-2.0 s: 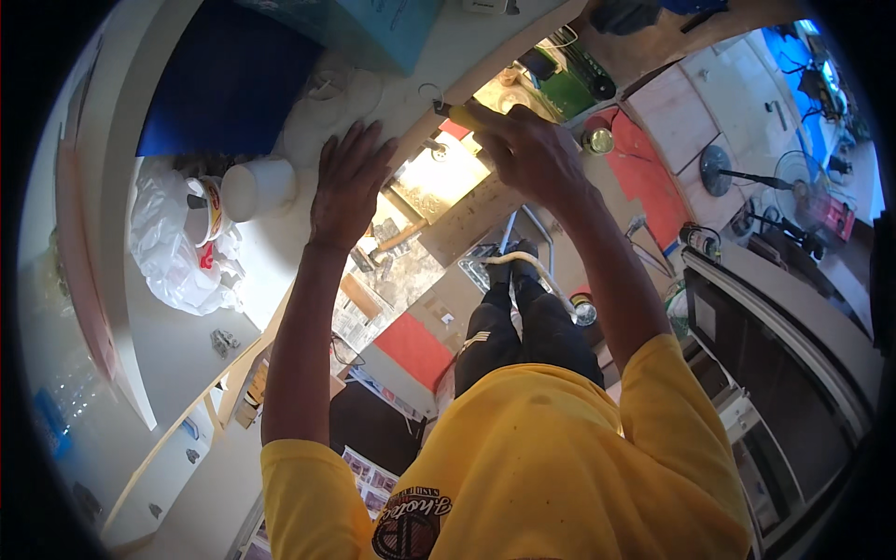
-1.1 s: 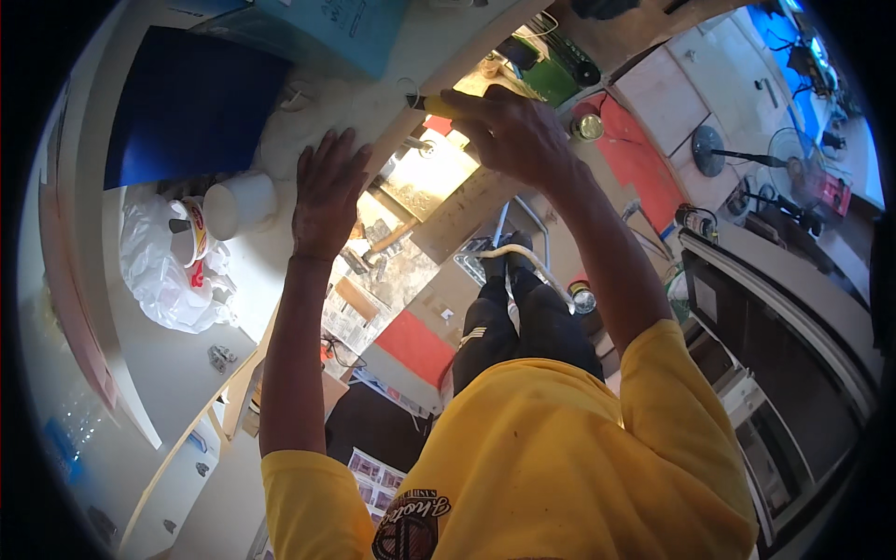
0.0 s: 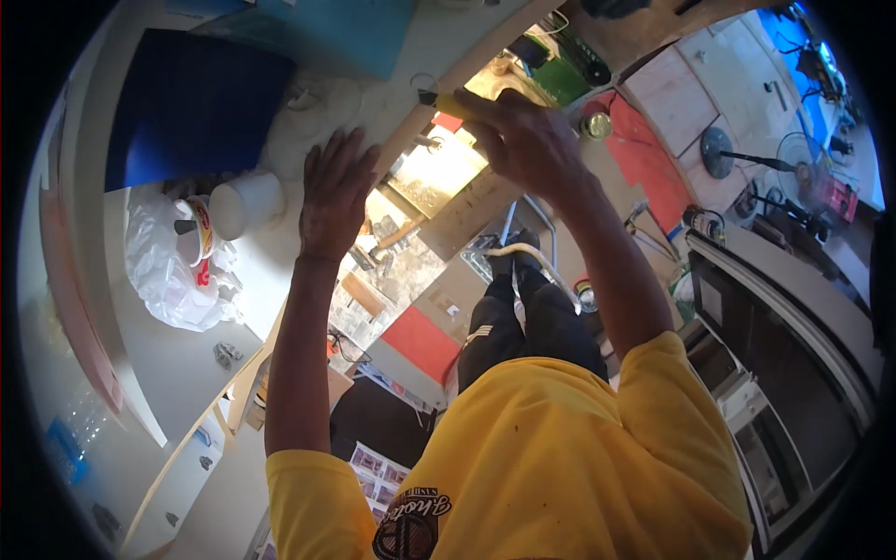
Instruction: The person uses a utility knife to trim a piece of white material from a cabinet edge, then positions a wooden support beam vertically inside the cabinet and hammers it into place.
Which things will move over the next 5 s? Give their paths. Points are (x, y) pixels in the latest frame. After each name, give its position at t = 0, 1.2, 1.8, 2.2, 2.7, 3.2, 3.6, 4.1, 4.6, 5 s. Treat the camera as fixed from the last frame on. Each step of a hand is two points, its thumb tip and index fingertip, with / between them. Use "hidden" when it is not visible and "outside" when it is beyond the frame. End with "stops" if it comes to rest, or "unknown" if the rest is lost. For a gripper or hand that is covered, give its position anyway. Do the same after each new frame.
yellow utility knife: (448, 104) (461, 100) (464, 85) (468, 83) (451, 81) (455, 86) (465, 88) (464, 81) (473, 79) (472, 76)
left hand: (369, 173)/(377, 146) (371, 175)/(381, 147) (375, 170)/(384, 143) (375, 173)/(382, 143) (449, 99)/(439, 63) (390, 88)/(386, 81) (371, 87)/(367, 82) (367, 85)/(364, 79) stops
right hand: (473, 123)/(459, 96) (482, 121)/(469, 92) (482, 105)/(469, 78) (489, 106)/(475, 79) (471, 104)/(461, 78) (473, 107)/(462, 82) (484, 107)/(473, 81) (487, 102)/(474, 76) (493, 97)/(481, 72) (495, 98)/(481, 70)

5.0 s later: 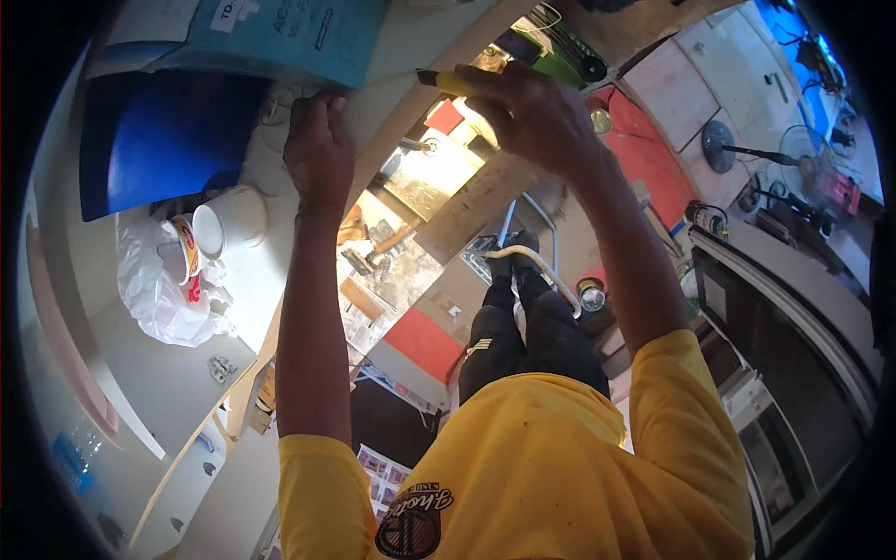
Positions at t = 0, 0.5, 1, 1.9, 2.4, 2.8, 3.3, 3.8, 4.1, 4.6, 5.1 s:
yellow utility knife: (449, 83) (455, 69) (459, 65) (455, 65) (455, 69) (454, 71) (454, 67) (461, 71) (466, 72) (468, 65) (477, 63)
left hand: (340, 101)/(337, 96) (339, 99)/(338, 94) (337, 101)/(335, 94) (347, 129)/(345, 98) (452, 83)/(434, 44) (421, 85)/(422, 56) (404, 77)/(407, 64) (410, 49)/(411, 43) (408, 50)/(412, 43) (407, 47)/(412, 40) (401, 44)/(405, 37)
right hand: (475, 105)/(459, 76) (479, 91)/(464, 64) (486, 85)/(467, 58) (470, 88)/(465, 63) (472, 92)/(466, 70) (470, 93)/(461, 64) (474, 91)/(465, 62) (479, 94)/(473, 64) (483, 94)/(476, 65) (484, 87)/(477, 58) (490, 82)/(482, 53)

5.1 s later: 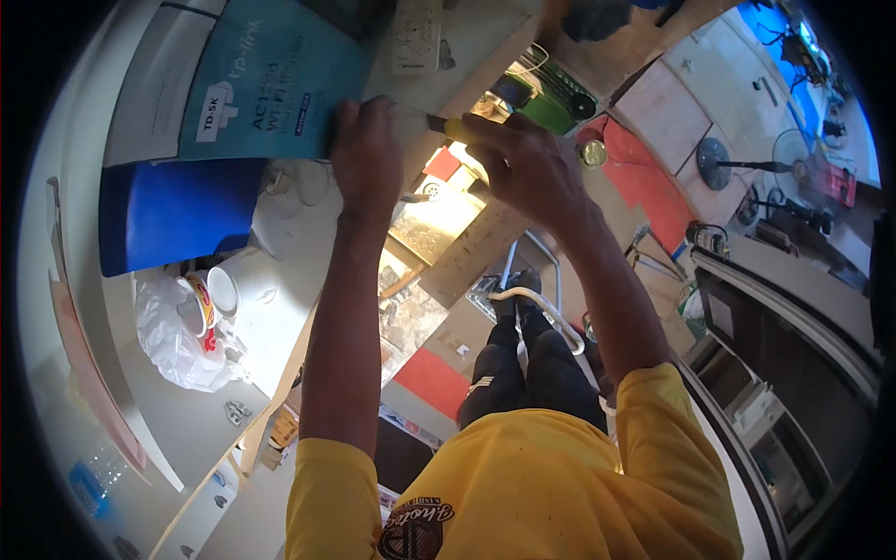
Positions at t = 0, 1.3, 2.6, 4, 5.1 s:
yellow utility knife: (458, 129) (467, 113) (461, 99) (463, 98) (482, 89)
left hand: (387, 112)/(390, 104) (381, 112)/(379, 101) (383, 141)/(380, 97) (414, 92)/(415, 85) (416, 88)/(413, 82)
right hand: (471, 147)/(461, 118) (482, 131)/(472, 103) (475, 118)/(472, 100) (477, 115)/(474, 90) (497, 109)/(489, 81)

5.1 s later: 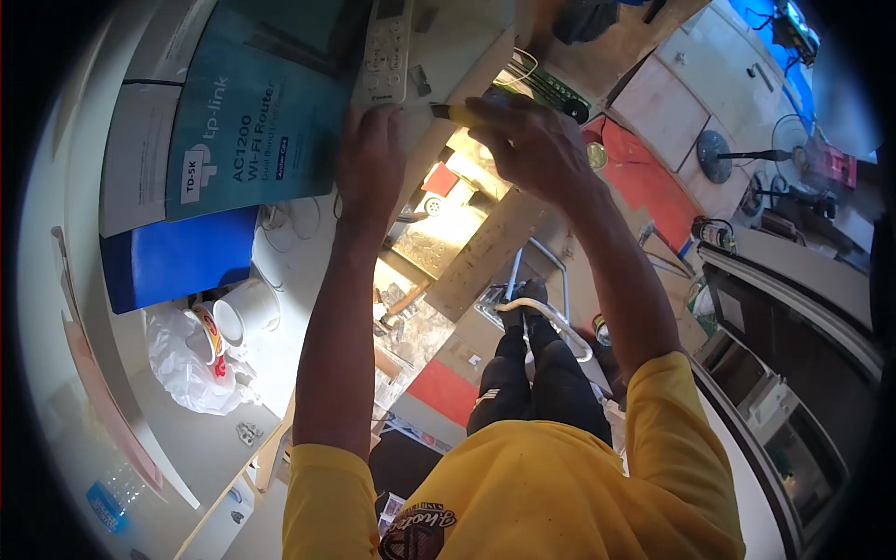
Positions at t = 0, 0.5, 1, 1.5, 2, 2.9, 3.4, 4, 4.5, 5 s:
yellow utility knife: (461, 115) (459, 111) (455, 106) (468, 112) (476, 101) (477, 92) (481, 83) (480, 83) (489, 79) (499, 72)
thin white edge strip: (413, 108) (411, 109) (408, 107) (411, 110) (412, 103) (415, 99) (417, 96) (412, 97) (416, 94) (420, 91)
left hand: (397, 118)/(393, 113) (395, 116)/(391, 112) (389, 119)/(384, 116) (386, 123)/(383, 118) (385, 121)/(379, 117) (382, 121)/(377, 117) (384, 119)/(378, 118) (379, 121)/(373, 119) stops
right hand: (476, 133)/(467, 106) (477, 128)/(469, 104) (479, 126)/(467, 101) (484, 123)/(477, 100) (490, 118)/(481, 91) (493, 110)/(485, 84) (495, 103)/(487, 78) (497, 100)/(489, 77) (505, 95)/(493, 72) (515, 85)/(501, 61)

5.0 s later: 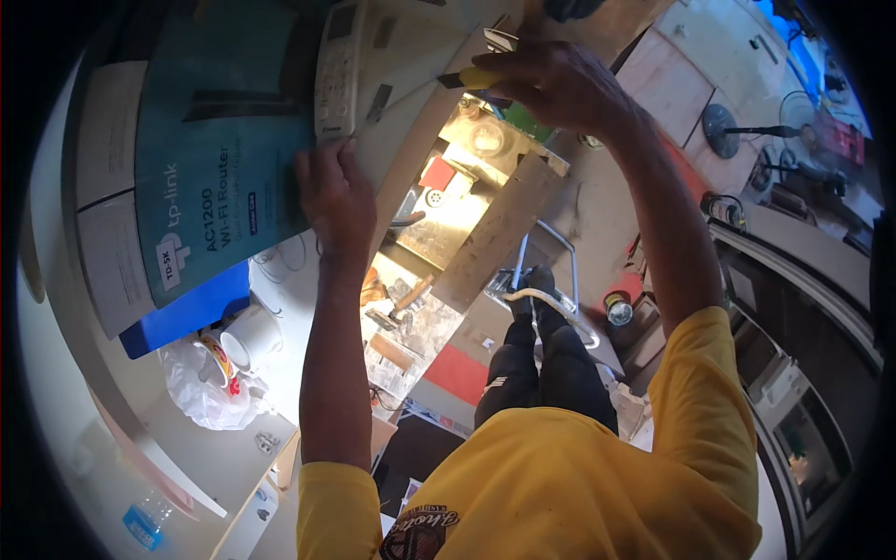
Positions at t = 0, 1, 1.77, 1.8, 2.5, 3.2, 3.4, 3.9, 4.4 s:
yellow utility knife: (473, 78) (456, 74) (539, 275) (542, 275) (536, 240) (470, 88) (470, 84) (470, 80) (467, 74)
thin white edge strip: (392, 106) (378, 105) (303, 170) (303, 168) (296, 103) (304, 130) (305, 135) (309, 139) (326, 110)
left hand: (349, 148)/(344, 146) (334, 147)/(332, 141) (427, 82)/(419, 65) (421, 80)/(411, 66) (411, 34)/(405, 34) (412, 40)/(413, 36) (412, 40)/(414, 36) (410, 45)/(416, 42) (403, 45)/(409, 38)
right hand: (492, 92)/(476, 65) (475, 83)/(456, 66) (541, 286)/(540, 269) (543, 285)/(542, 269) (539, 252)/(540, 233) (479, 109)/(477, 80) (478, 102)/(478, 74) stops

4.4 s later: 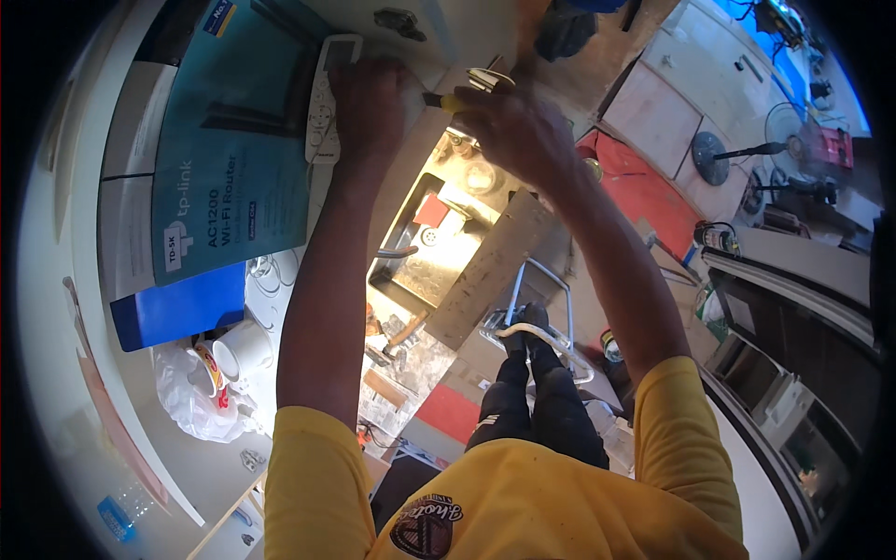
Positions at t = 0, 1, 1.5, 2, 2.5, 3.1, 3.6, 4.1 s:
yellow utility knife: (452, 102) (459, 97) (462, 87) (462, 80) (476, 82) (474, 74) (455, 63) (470, 73)
thin white edge strip: (326, 134) (410, 77) (411, 77) (417, 72) (419, 74) (424, 79) (408, 77) (422, 80)
left hand: (397, 76)/(402, 70) (386, 75)/(389, 62) (384, 79)/(392, 62) (387, 77)/(393, 61) (389, 72)/(393, 61) (388, 76)/(397, 64) (378, 76)/(380, 66) (386, 71)/(389, 65)
right hand: (462, 121)/(460, 100) (464, 108)/(462, 91) (470, 99)/(466, 83) (470, 96)/(464, 79) (488, 100)/(482, 83) (479, 82)/(480, 79) (466, 82)/(478, 79) (473, 85)/(484, 81)

